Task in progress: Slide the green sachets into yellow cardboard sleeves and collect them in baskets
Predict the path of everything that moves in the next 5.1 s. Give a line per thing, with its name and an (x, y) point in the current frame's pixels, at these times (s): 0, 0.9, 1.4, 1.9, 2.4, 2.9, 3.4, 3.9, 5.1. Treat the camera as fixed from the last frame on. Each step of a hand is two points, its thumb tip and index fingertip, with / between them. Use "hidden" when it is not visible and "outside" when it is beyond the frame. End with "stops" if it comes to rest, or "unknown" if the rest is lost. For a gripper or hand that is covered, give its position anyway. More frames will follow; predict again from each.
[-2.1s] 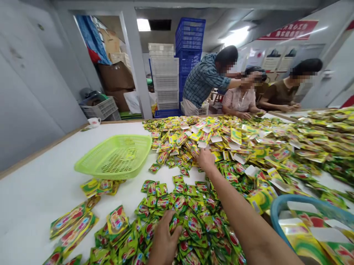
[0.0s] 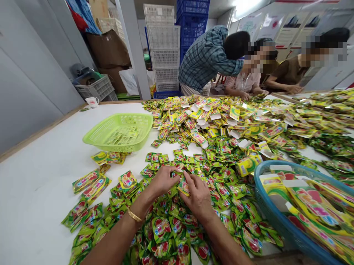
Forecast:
yellow watermelon-print sleeve: (184, 184) (183, 187) (188, 186) (186, 188) (313, 205) (313, 205) (313, 205) (313, 205) hidden
green sachet: hidden hidden hidden hidden hidden (192, 170) (195, 167) (194, 181) (178, 178)
left hand: (179, 177)/(184, 178) (180, 177)/(182, 173) (182, 182)/(190, 184) (189, 188)/(188, 197) (202, 173)/(201, 171) (191, 174)/(191, 174) (195, 177)/(193, 176) (195, 179)/(193, 172) (177, 172)/(173, 171)
right hand: (183, 190)/(184, 172) (181, 191)/(186, 172) (184, 187)/(191, 170) (183, 190)/(187, 172) (317, 182)/outside (223, 184)/(223, 174) (199, 169)/(194, 167) (202, 174)/(198, 172) (222, 170)/(213, 157)

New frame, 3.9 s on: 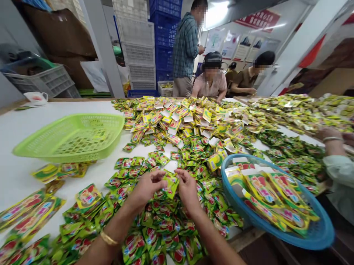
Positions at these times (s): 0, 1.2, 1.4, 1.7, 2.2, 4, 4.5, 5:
green sachet: (170, 183) (153, 183) (145, 181) (146, 182) (142, 178) hidden hidden hidden
yellow watermelon-print sleeve: hidden (188, 159) (170, 179) (168, 175) (156, 190) (158, 188) hidden hidden
left hand: (170, 181)/(169, 174) (152, 177)/(148, 176) (146, 174)/(140, 174) (146, 174)/(142, 173) (143, 176)/(140, 173) unknown
right hand: (177, 175)/(174, 173) (195, 169)/(187, 157) (179, 184)/(171, 176) (167, 185)/(167, 170) (155, 196)/(153, 179) (152, 204)/(155, 181) unknown

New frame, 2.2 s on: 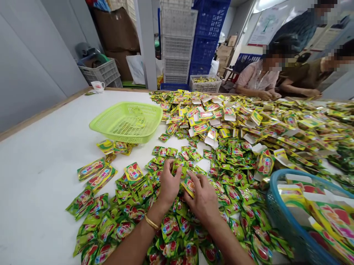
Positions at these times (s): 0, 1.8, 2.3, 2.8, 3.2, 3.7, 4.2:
yellow watermelon-print sleeve: hidden hidden hidden hidden hidden (104, 147) (162, 165)
right hand: (188, 190)/(188, 172) (189, 197)/(194, 175) unknown

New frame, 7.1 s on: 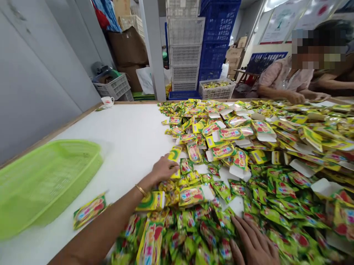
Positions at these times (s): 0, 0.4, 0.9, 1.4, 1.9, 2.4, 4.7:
yellow watermelon-print sleeve: (194, 195) (194, 195) (194, 195) (239, 246) outside outside hidden
yellow cardboard sleeve: (175, 163) (217, 201) (214, 197) stops
yellow cardboard sleeve: (150, 200) (205, 238) (190, 215) (213, 227) (239, 241) stops
small yellow packet: (140, 179) (133, 252) stops
yellow-green sachet: hidden hidden hidden (176, 212) (161, 202) (179, 244) hidden
left hand: (179, 165)/(179, 164) (206, 206)/(206, 190) (169, 217)/(176, 207) (172, 218)/(175, 200) (166, 208)/(168, 202) (178, 237)/(172, 244) unknown
right hand: (232, 243)/(231, 217) (238, 244)/(234, 225) outside/(248, 237) (259, 258)/(237, 232) outside/(261, 235) outside unknown

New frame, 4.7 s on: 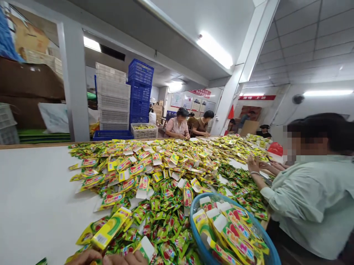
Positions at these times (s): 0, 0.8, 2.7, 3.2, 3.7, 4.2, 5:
yellow cardboard sleeve: (112, 227) (112, 227) (166, 247) outside outside outside outside
yellow-green sachet: hidden hidden hidden (37, 259) (47, 259) (104, 251) outside

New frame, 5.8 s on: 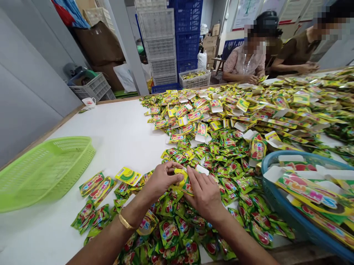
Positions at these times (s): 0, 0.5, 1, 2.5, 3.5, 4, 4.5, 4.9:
yellow cardboard sleeve: (198, 183) (198, 183) (198, 183) (198, 183) (193, 181) (192, 184) (188, 185) (189, 185)
green sachet: hidden hidden hidden hidden (158, 157) (178, 165) (181, 169) (181, 172)
left hand: (185, 176)/(186, 170) (181, 179)/(183, 173) (188, 183)/(187, 177) (168, 153)/(165, 149) (164, 159)/(161, 158) (185, 168)/(184, 166) (184, 164)/(185, 160) (182, 169)/(184, 170)

